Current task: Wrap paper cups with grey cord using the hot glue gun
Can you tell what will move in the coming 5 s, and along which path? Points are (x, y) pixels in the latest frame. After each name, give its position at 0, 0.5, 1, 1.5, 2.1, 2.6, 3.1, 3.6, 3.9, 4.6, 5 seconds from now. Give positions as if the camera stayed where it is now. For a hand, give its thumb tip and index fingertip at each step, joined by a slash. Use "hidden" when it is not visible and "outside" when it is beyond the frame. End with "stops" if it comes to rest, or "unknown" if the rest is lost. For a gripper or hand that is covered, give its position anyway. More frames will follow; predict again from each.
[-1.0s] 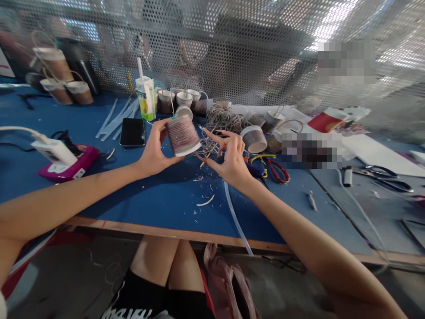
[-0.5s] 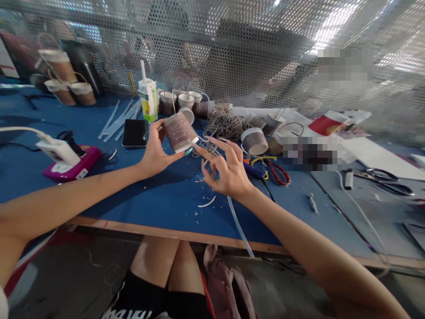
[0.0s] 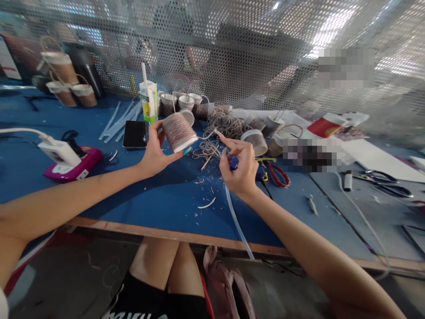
paper cup wrapped in grey cord: (179, 132) (166, 136) (162, 131) stops
tangled bundle of grey cord: (224, 123) (224, 123) (224, 123) (224, 123) (215, 127) (212, 107) (212, 102) (216, 91) (218, 91) (218, 84) (217, 86)
left hand: (190, 161)/(173, 127) (180, 156)/(164, 126) (188, 160)/(199, 140) unknown
right hand: (230, 158)/(234, 159) (246, 141)/(262, 142) (216, 163)/(219, 144) (202, 172)/(204, 174) (228, 135)/(231, 120) (230, 119)/(228, 106) (223, 111)/(225, 95) (237, 101)/(237, 84) (232, 97)/(232, 84) (231, 102)/(233, 78) (232, 103)/(234, 77)

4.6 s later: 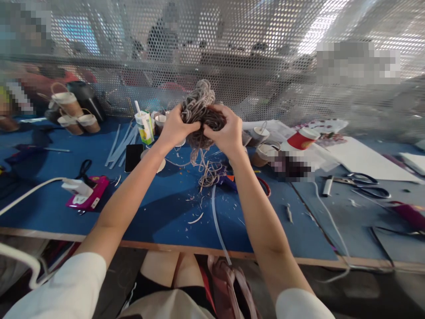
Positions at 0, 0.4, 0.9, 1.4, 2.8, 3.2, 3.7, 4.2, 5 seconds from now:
tangled bundle of grey cord: (201, 115) (200, 116) (201, 115) (201, 113) (191, 113) (199, 116) (199, 115) (201, 113) (198, 119)
left hand: (204, 128)/(199, 115) (202, 126)/(199, 117) (204, 124)/(203, 117) (205, 128)/(201, 118) (186, 118)/(177, 103) (196, 124)/(191, 109) (199, 123)/(196, 108) (199, 122)/(195, 107) (196, 119)/(187, 100)
right hand: (211, 131)/(211, 111) (212, 132)/(211, 111) (212, 130)/(215, 108) (209, 132)/(211, 109) (217, 124)/(221, 113) (204, 132)/(213, 116) (208, 130)/(210, 113) (208, 131)/(210, 112) (209, 133)/(209, 121)

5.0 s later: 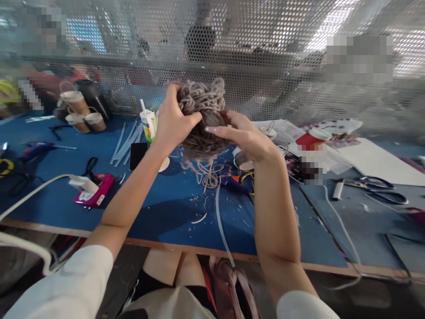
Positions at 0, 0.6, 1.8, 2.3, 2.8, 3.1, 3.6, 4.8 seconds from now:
tangled bundle of grey cord: (203, 118) (210, 119) (199, 120) (204, 121) (204, 117) (203, 117) (213, 114) (229, 110)
left hand: (201, 117)/(193, 98) (207, 125)/(205, 107) unknown
right hand: (215, 132)/(215, 119) (216, 131)/(224, 131) (227, 129)/(226, 124) (209, 132)/(213, 125) (231, 128)/(229, 115) (228, 125)/(230, 119) (235, 122)/(239, 111) (249, 124)/(253, 113)

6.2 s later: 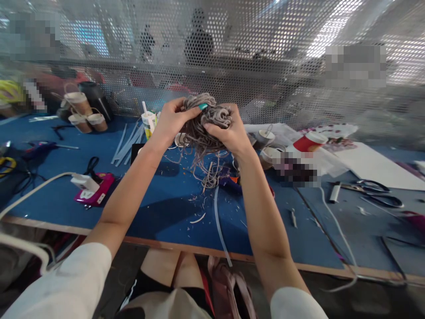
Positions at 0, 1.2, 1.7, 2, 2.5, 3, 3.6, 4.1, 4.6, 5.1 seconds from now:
tangled bundle of grey cord: (204, 121) (215, 115) (219, 107) (219, 109) (219, 106) (219, 114) (211, 117) (208, 117) (192, 115) (200, 111)
left hand: (211, 108)/(201, 112) (205, 112)/(196, 85) (227, 120)/(213, 119) (221, 114)/(211, 128) (212, 91)/(207, 123) (187, 85)/(188, 101) (213, 125)/(212, 99) (208, 130)/(208, 98) (202, 116)/(190, 95) (202, 110)/(187, 85)
right hand: (208, 132)/(222, 112) (229, 124)/(238, 107) (229, 122)/(237, 100) unknown

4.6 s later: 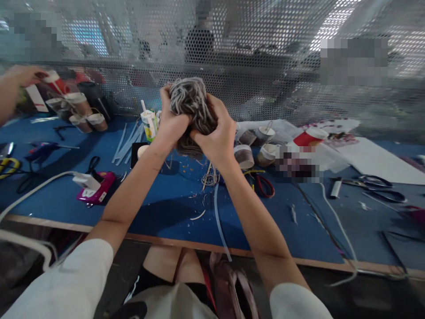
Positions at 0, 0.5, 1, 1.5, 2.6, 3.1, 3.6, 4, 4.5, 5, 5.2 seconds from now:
tangled bundle of grey cord: (191, 113) (198, 108) (200, 109) (215, 94) (223, 95) (213, 108) (221, 100) (223, 102) (210, 90) (208, 131) (208, 141)
left hand: (201, 113)/(188, 93) (201, 107)/(184, 82) (194, 113)/(191, 90) (193, 98)/(171, 82) (211, 102)/(198, 119) unknown
right hand: (197, 133)/(201, 99) (219, 127)/(229, 87) (213, 109)/(210, 115) (222, 108)/(230, 90) (220, 110)/(260, 66) (199, 129)/(211, 111) (214, 126)/(218, 104) (216, 122)/(222, 103) (213, 102)/(216, 86) (211, 130)/(214, 119) (220, 129)/(222, 125)

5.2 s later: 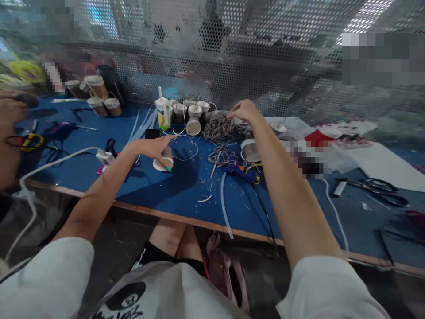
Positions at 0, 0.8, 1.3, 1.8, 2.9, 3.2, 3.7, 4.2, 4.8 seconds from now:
paper cup wrapped in grey cord: (163, 159) (189, 152) (174, 135) (190, 151) (190, 154) (190, 157) (190, 155) stops
blue hot glue gun: (242, 174) (238, 179) (268, 171) (239, 187) (200, 182) (206, 181) (207, 181) (209, 180) (213, 179)
left hand: (178, 170)/(183, 142) (199, 166)/(193, 144) (182, 148)/(183, 134) (198, 164)/(197, 150) (202, 170)/(190, 145) (203, 173)/(190, 145) (202, 171)/(191, 145) (202, 170)/(188, 144) (200, 169)/(185, 145)
right hand: (233, 122)/(235, 118) (249, 179)/(250, 170) (293, 150)/(287, 161) (252, 148)/(254, 155) (224, 169)/(227, 177) (216, 178)/(222, 187) (217, 179)/(224, 187) (221, 179)/(227, 187) (226, 177)/(231, 185)

